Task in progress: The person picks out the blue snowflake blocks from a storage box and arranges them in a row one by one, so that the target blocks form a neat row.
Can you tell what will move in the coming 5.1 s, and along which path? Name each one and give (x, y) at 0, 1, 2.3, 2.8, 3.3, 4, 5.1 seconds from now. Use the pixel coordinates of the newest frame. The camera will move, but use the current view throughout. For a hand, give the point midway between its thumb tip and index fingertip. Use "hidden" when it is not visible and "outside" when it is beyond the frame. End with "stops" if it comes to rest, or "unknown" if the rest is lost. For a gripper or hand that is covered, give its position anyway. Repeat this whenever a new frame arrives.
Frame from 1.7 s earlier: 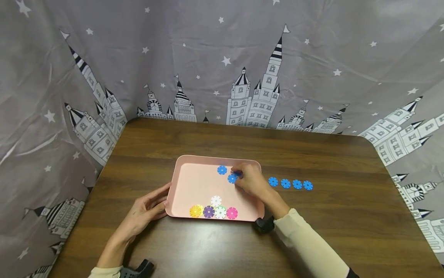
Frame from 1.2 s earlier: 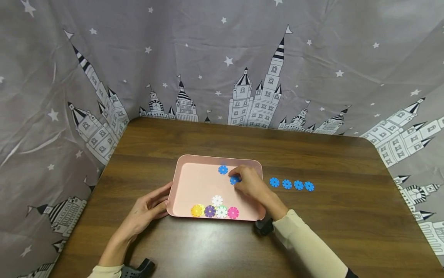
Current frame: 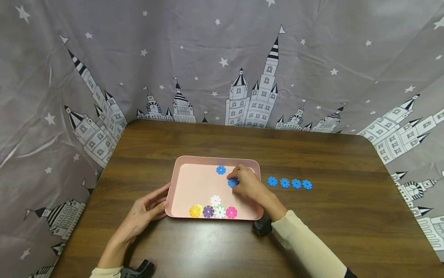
blue snowflake block: (232, 182) (244, 182) (270, 172) (314, 179) (322, 185) hidden (318, 185)
right hand: (222, 183) (233, 182) (258, 171) (301, 176) (309, 182) (298, 172) (238, 179)

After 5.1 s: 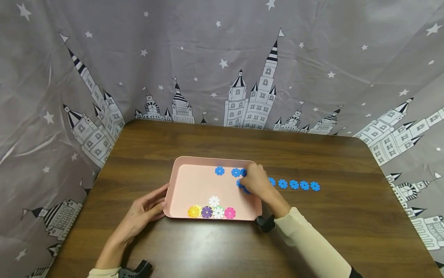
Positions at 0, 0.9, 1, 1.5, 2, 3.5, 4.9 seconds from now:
blue snowflake block: (244, 172) (233, 175) (232, 174) (232, 174) (236, 171) (327, 185) (326, 187)
right hand: (236, 180) (224, 174) (224, 174) (222, 174) (227, 171) (318, 184) (241, 177)

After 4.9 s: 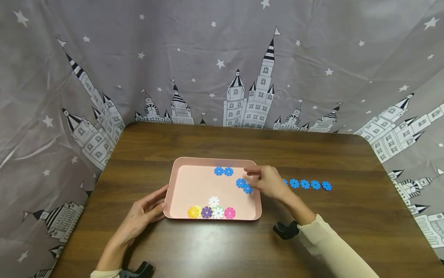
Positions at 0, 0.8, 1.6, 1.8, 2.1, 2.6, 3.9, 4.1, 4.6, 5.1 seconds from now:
blue snowflake block: (228, 171) (228, 171) (218, 173) (217, 174) (217, 175) (217, 175) (211, 171) (237, 164) (326, 172) (340, 185)
left hand: (160, 194) (160, 194) (160, 195) (160, 195) (161, 196) (160, 195) (151, 198) stops
right hand: (240, 176) (225, 175) (213, 174) (211, 172) (208, 174) (206, 175) (200, 171) (226, 164) (314, 170) (327, 184)

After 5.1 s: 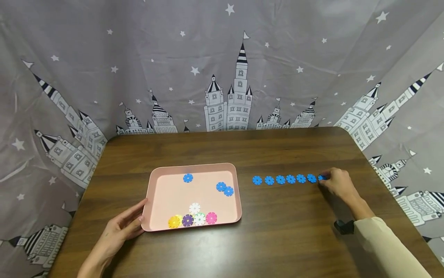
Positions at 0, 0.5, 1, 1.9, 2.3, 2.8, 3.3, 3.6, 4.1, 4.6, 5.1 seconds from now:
blue snowflake block: (188, 178) (188, 178) (188, 178) (188, 178) (188, 178) (188, 178) (178, 179) (174, 180) (173, 182) (184, 177) (250, 162)
right hand: (311, 178) (310, 177) (287, 164) (206, 173) (194, 178) (182, 179) (176, 180) (170, 182) (169, 182) (179, 178) (242, 163)

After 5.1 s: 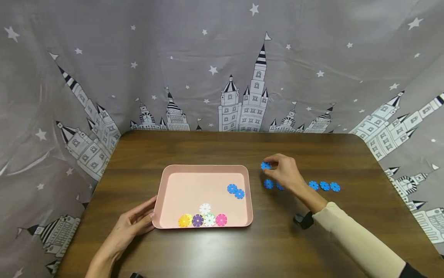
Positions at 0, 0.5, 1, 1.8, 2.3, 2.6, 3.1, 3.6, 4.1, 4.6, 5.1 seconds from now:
blue snowflake block: (266, 165) (329, 176) (347, 185) stops
blue snowflake block: (232, 188) (232, 188) (232, 188) (232, 188) (232, 188) (232, 188) (232, 188) (232, 188) (231, 188) (236, 183) (274, 179)
right hand: (256, 166) (319, 174) (337, 182) (330, 178) (272, 171) (245, 177) (224, 182) (221, 189) (221, 187) (225, 183) (264, 178)

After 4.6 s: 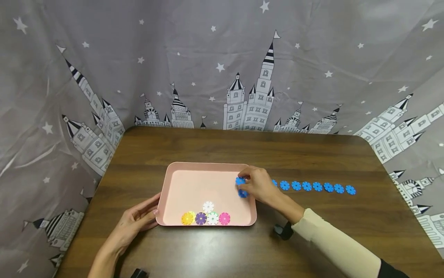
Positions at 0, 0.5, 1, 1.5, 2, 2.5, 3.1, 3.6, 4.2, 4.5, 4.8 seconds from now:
blue snowflake block: (240, 181) (278, 179) (338, 178) (363, 187) stops
right hand: (230, 182) (269, 178) (326, 178) (353, 185) (352, 188) (352, 187) (307, 172) (255, 177) (233, 182) (231, 188) (234, 190)

